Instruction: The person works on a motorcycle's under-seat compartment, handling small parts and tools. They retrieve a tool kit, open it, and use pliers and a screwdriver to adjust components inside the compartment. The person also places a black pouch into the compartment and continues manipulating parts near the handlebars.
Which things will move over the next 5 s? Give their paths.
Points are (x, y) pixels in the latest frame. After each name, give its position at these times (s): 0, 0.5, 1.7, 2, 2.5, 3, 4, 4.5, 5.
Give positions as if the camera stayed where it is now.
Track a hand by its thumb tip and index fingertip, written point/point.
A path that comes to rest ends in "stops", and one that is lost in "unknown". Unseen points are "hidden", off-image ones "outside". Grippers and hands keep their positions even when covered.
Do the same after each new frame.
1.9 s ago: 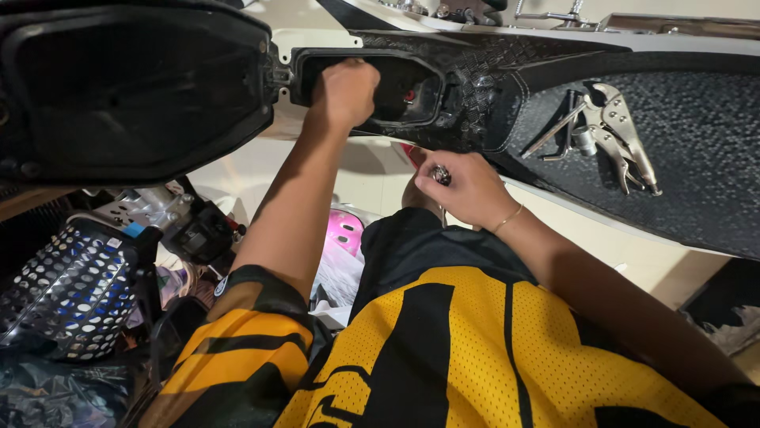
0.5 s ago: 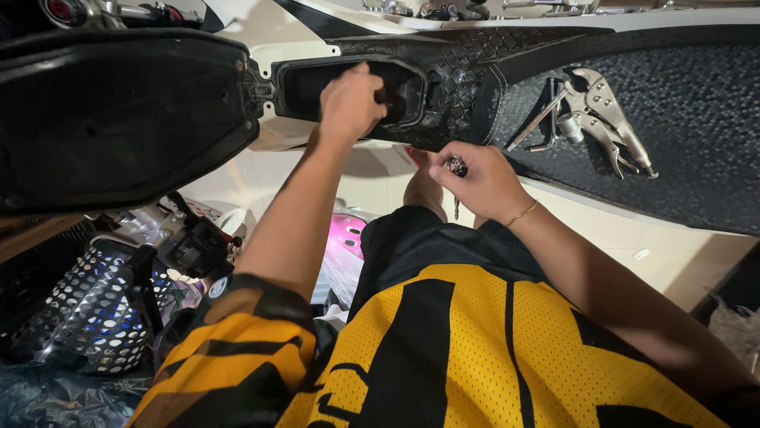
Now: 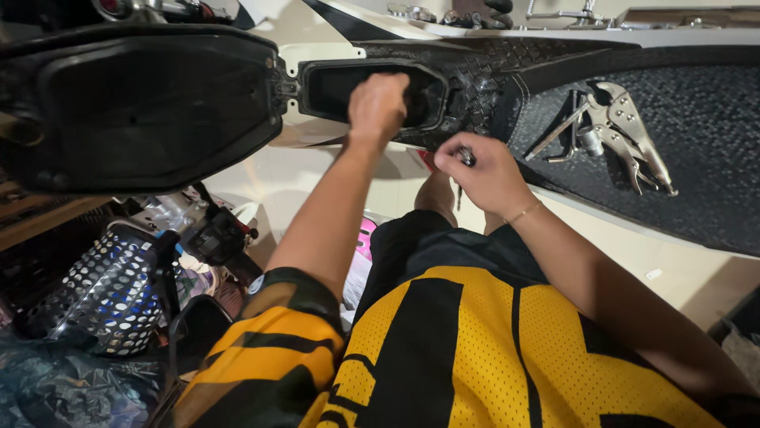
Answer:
bunch of keys: (464, 158) (479, 169) (489, 171) (489, 171) (484, 175) (486, 177) stops
left hand: (398, 94)/(400, 92) (395, 92)/(401, 95) (382, 95)/(381, 85) (381, 88)/(381, 85) (379, 89)/(380, 86) (385, 97)/(377, 85) (366, 104)/(366, 100) (383, 99)/(389, 94) (382, 100)/(384, 92)
right hand: (439, 160)/(440, 160) (455, 170)/(456, 171) (463, 172)/(464, 168) (465, 171)/(466, 169) (459, 173)/(461, 170) (462, 179)/(462, 176) (460, 180)/(462, 176) (462, 183)/(464, 182) (462, 184)/(466, 180)

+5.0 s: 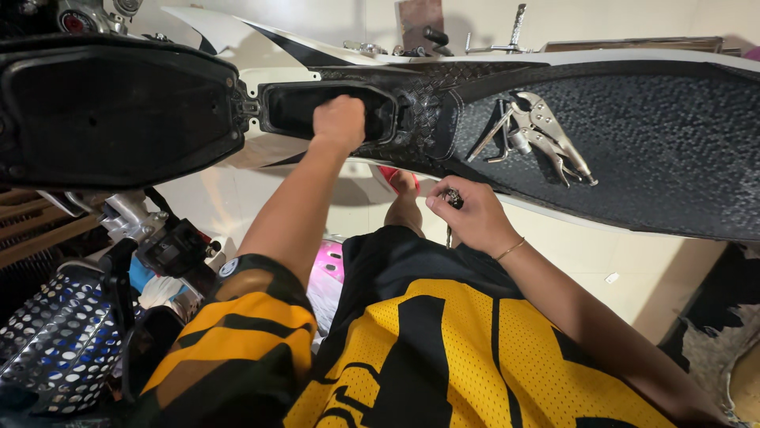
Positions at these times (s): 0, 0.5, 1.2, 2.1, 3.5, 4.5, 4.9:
bunch of keys: (452, 199) (456, 200) (456, 196) (459, 144) hidden hidden (379, 187)
small silver bolt: (364, 119) (364, 119) (364, 119) hidden hidden hidden (384, 178)
left hand: (353, 125)/(354, 118) (337, 127)/(333, 126) (435, 212)/(426, 203) (324, 135)/(343, 130) (305, 167)/(311, 165) (307, 178)/(329, 172) (339, 158)/(378, 151)
right hand: (430, 202)/(433, 199) (433, 200)/(434, 204) (435, 201)/(435, 199) (448, 146)/(463, 148) (379, 145)/(386, 139) (374, 130)/(376, 122) (360, 198)/(353, 186)

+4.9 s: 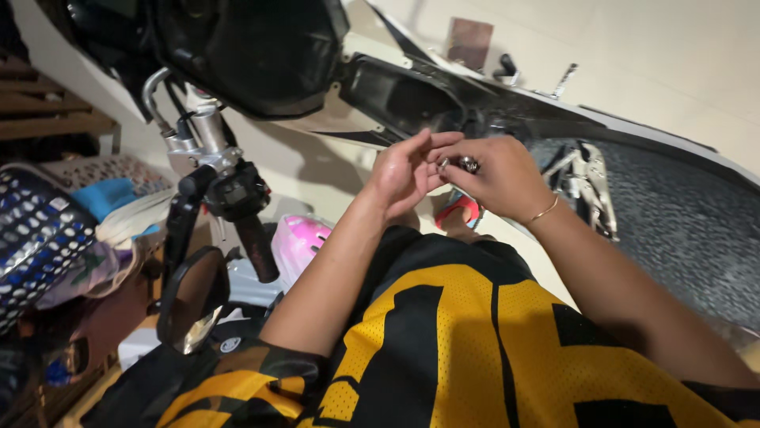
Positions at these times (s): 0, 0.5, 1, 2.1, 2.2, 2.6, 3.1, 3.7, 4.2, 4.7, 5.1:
bunch of keys: (468, 165) (563, 232) (668, 290) (755, 300) (730, 290) (672, 278) (563, 270) (542, 281) (543, 282) (573, 265) (568, 240)
small bolt with red washer: hidden (512, 193) (588, 234) (663, 261) (642, 256) (595, 251) (507, 247) (473, 255) (473, 243) (514, 237) (515, 226)
small silver bolt: (443, 166) (518, 228) (653, 304) hidden hidden hidden hidden hidden hidden hidden hidden
left hand: (424, 129)/(460, 137) (497, 174)/(532, 179) (589, 240)/(617, 223) (670, 263)/(671, 248) (646, 260)/(653, 248) (591, 257)/(608, 246) (506, 247)/(520, 256) (467, 256)/(487, 270) (468, 244)/(489, 257) (512, 234)/(527, 234) (511, 220)/(534, 229)
right hand: (447, 170)/(441, 157) (529, 223)/(532, 210) (627, 277)/(636, 262) (709, 294)/(705, 278) (687, 289)/(680, 275) (631, 280)/(624, 267) (524, 274)/(523, 262) (503, 274)/(494, 261) (503, 278)/(493, 264) (537, 265)/(533, 248) (542, 254)/(540, 242)

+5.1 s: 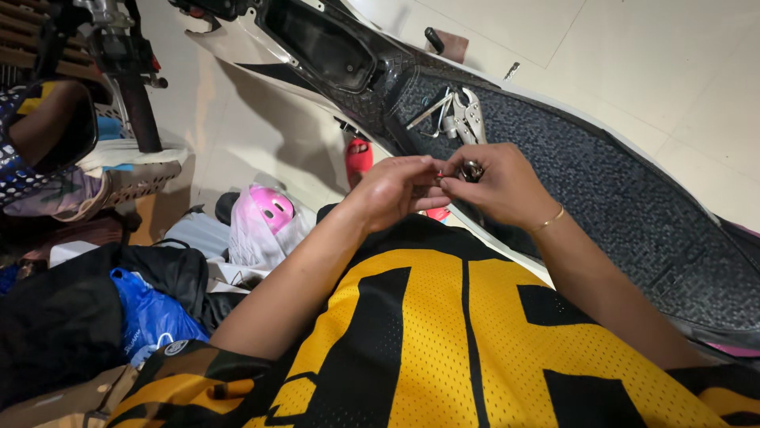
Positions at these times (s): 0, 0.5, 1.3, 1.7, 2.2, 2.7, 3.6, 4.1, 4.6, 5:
bunch of keys: (470, 171) (553, 185) (619, 210) (595, 195) (585, 172) (572, 176) hidden hidden hidden hidden
small bolt with red washer: (439, 174) hidden hidden hidden (545, 172) (545, 172) hidden hidden hidden hidden
left hand: (428, 159)/(450, 170) (493, 168)/(512, 161) (594, 199)/(611, 189) (559, 194)/(593, 177) (496, 196)/(509, 182) (456, 181)/(461, 165) (359, 202)/(348, 192) (345, 282)/(337, 281) outside outside
right hand: (447, 182)/(448, 175) (533, 188)/(539, 185) (611, 208)/(617, 203) (585, 200)/(593, 190) (575, 184)/(586, 158) (563, 188)/(577, 163) (483, 133)/(483, 100) (375, 264)/(353, 247) outside outside

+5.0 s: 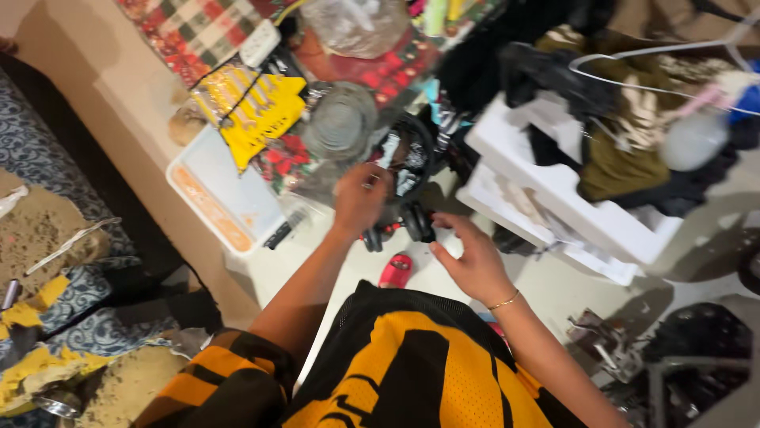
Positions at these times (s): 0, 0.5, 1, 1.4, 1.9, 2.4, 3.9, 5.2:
yellow Stanley wrench roll: (246, 105) (246, 105) (274, 4) outside outside outside (540, 271) outside
left hand: (383, 177)/(382, 174) (250, 89)/(229, 96) (236, 52)/(229, 78) (234, 31)/(230, 45) outside outside (509, 240)/(527, 242) outside
right hand: (433, 247)/(438, 218) (403, 164)/(410, 130) (417, 135)/(424, 103) (414, 131)/(418, 100) (413, 125)/(416, 97) (416, 107)/(412, 91) (546, 273)/(545, 260) outside

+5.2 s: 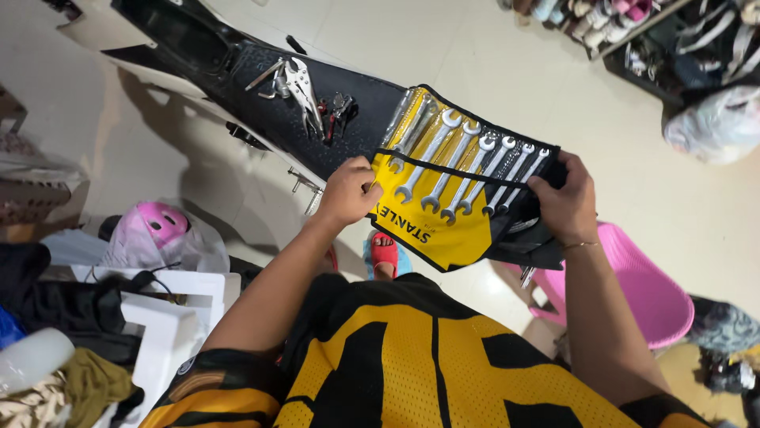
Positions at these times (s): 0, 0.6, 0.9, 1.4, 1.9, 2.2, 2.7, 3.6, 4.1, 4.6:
L-shaped hex key: (274, 83) (274, 83) (274, 83) (274, 83) (274, 83) (274, 83) (286, 88) (294, 92) (306, 125) (376, 161)
left hand: (378, 186)/(368, 187) (410, 160)/(389, 137) (425, 159)/(398, 131) (402, 151)/(393, 143) (298, 128)/(286, 112) (309, 125)/(298, 119) (309, 122)/(301, 126) (305, 124)/(297, 119) (328, 165)/(326, 163) (380, 190)/(381, 188)
right hand: (532, 178)/(550, 156) (540, 195)/(572, 160) (538, 204)/(556, 177) (528, 212)/(550, 188) (387, 196)/(388, 175) (368, 195)/(369, 177) (371, 215)/(376, 198) (373, 215)/(379, 200) (399, 203)/(403, 192) (410, 180)/(420, 159)

